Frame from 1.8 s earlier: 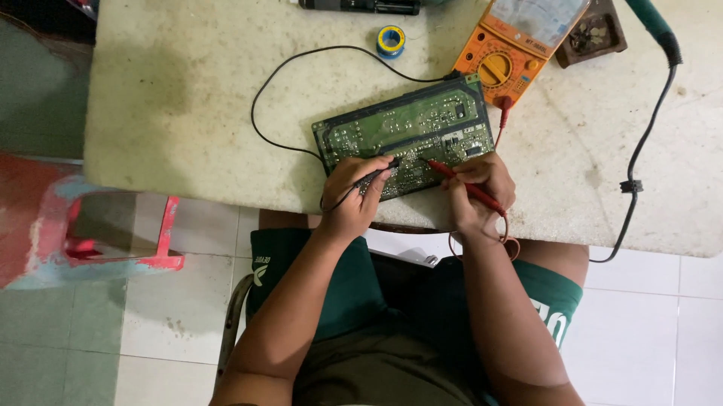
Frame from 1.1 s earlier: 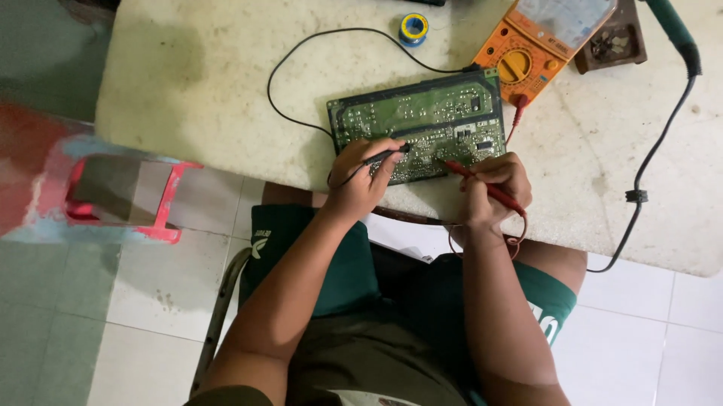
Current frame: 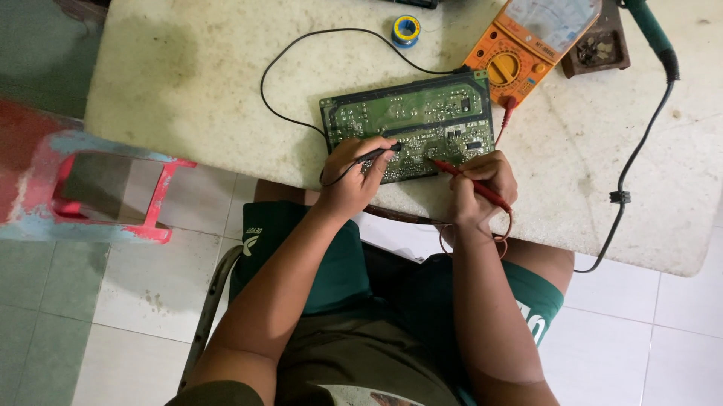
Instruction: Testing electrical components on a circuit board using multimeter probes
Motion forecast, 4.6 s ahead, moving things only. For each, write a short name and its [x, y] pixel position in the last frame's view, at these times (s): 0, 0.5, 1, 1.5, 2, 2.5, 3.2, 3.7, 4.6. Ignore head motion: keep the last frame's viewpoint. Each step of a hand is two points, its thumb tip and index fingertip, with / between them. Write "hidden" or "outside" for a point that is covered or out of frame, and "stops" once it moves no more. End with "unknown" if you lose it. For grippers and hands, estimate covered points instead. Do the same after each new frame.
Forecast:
black multimeter probe: [375, 152] [376, 155] [376, 154] [376, 154] [376, 154] [376, 155] [375, 154] [402, 154] [399, 156]
red multimeter probe: [471, 183] [471, 182] [471, 183] [471, 183] [483, 188] [488, 190] stops
left hand: [392, 147]/[393, 145] [391, 150]/[392, 146] [392, 149]/[391, 145] [392, 149]/[393, 145] [392, 150]/[393, 145] [392, 150]/[393, 146] [393, 149]/[394, 145] [419, 151]/[421, 146] [414, 153]/[417, 147]
right hand: [465, 173]/[473, 179] [463, 174]/[471, 181] [462, 175]/[470, 181] [465, 172]/[471, 178] [476, 177]/[484, 185] [483, 180]/[490, 192] stops

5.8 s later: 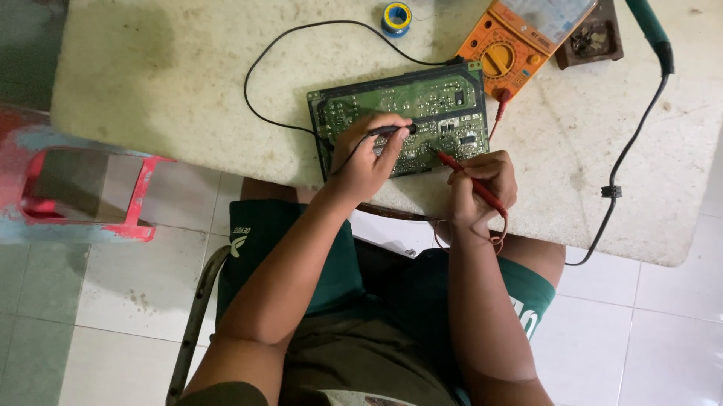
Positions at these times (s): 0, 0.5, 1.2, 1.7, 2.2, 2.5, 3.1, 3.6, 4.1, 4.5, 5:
black multimeter probe: [389, 130] [387, 130] [386, 131] [386, 132] [386, 132] [386, 132] [386, 133] [364, 99] [359, 106] stops
red multimeter probe: [470, 180] [470, 182] [471, 181] [479, 172] [469, 158] stops
left hand: [404, 129]/[407, 125] [402, 127]/[401, 124] [404, 129]/[404, 125] [404, 128]/[405, 125] [403, 129]/[404, 125] [404, 129]/[405, 125] [404, 129]/[404, 124] [377, 98]/[381, 96] [372, 102]/[374, 98] stops
right hand: [467, 170]/[471, 180] [465, 170]/[471, 180] [468, 170]/[472, 179] [471, 161]/[476, 168] [467, 151]/[469, 158] stops

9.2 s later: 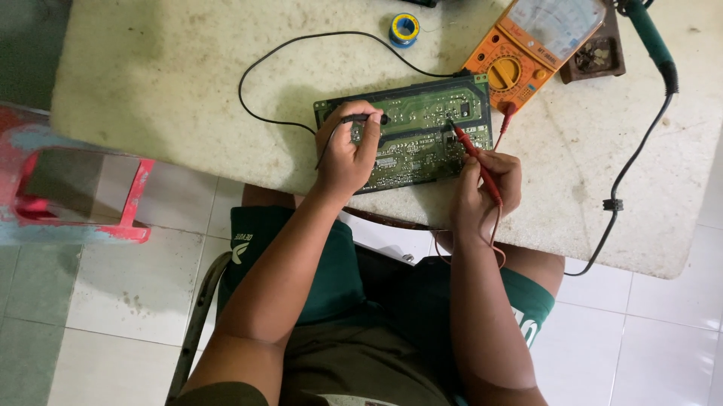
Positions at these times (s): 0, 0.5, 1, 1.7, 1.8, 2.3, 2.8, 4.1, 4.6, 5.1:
black multimeter probe: [361, 117] [360, 117] [361, 116] [361, 116] [361, 116] [357, 114] [336, 127] stops
red multimeter probe: [477, 164] [474, 167] [465, 161] [464, 161] [464, 161] [465, 161] [465, 160] [465, 161] [460, 180] [421, 174]
left hand: [373, 112]/[377, 113] [372, 112]/[377, 114] [373, 112]/[377, 114] [374, 111]/[377, 112] [374, 111]/[377, 112] [368, 112]/[373, 114] [348, 122]/[350, 126] stops
right hand: [477, 156]/[481, 163] [470, 159]/[475, 165] [461, 155]/[465, 160] [460, 155]/[463, 159] [460, 155]/[463, 160] [461, 154]/[466, 160] [461, 155]/[466, 160] [461, 154]/[466, 158] [452, 171]/[457, 175] [417, 171]/[423, 179]

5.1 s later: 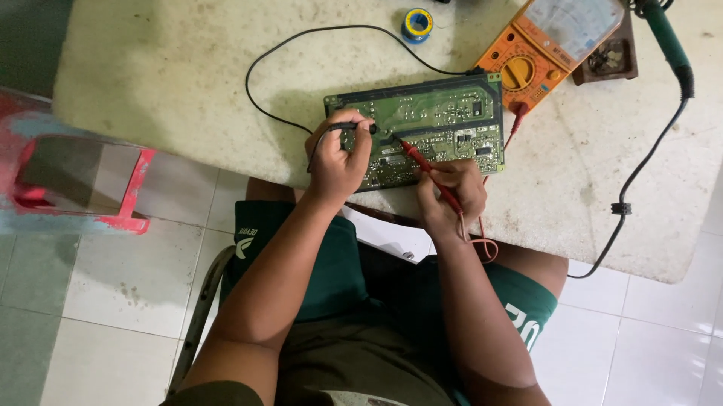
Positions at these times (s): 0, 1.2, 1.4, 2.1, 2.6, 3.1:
left hand: [361, 120]/[366, 125] [346, 114]/[353, 117] stops

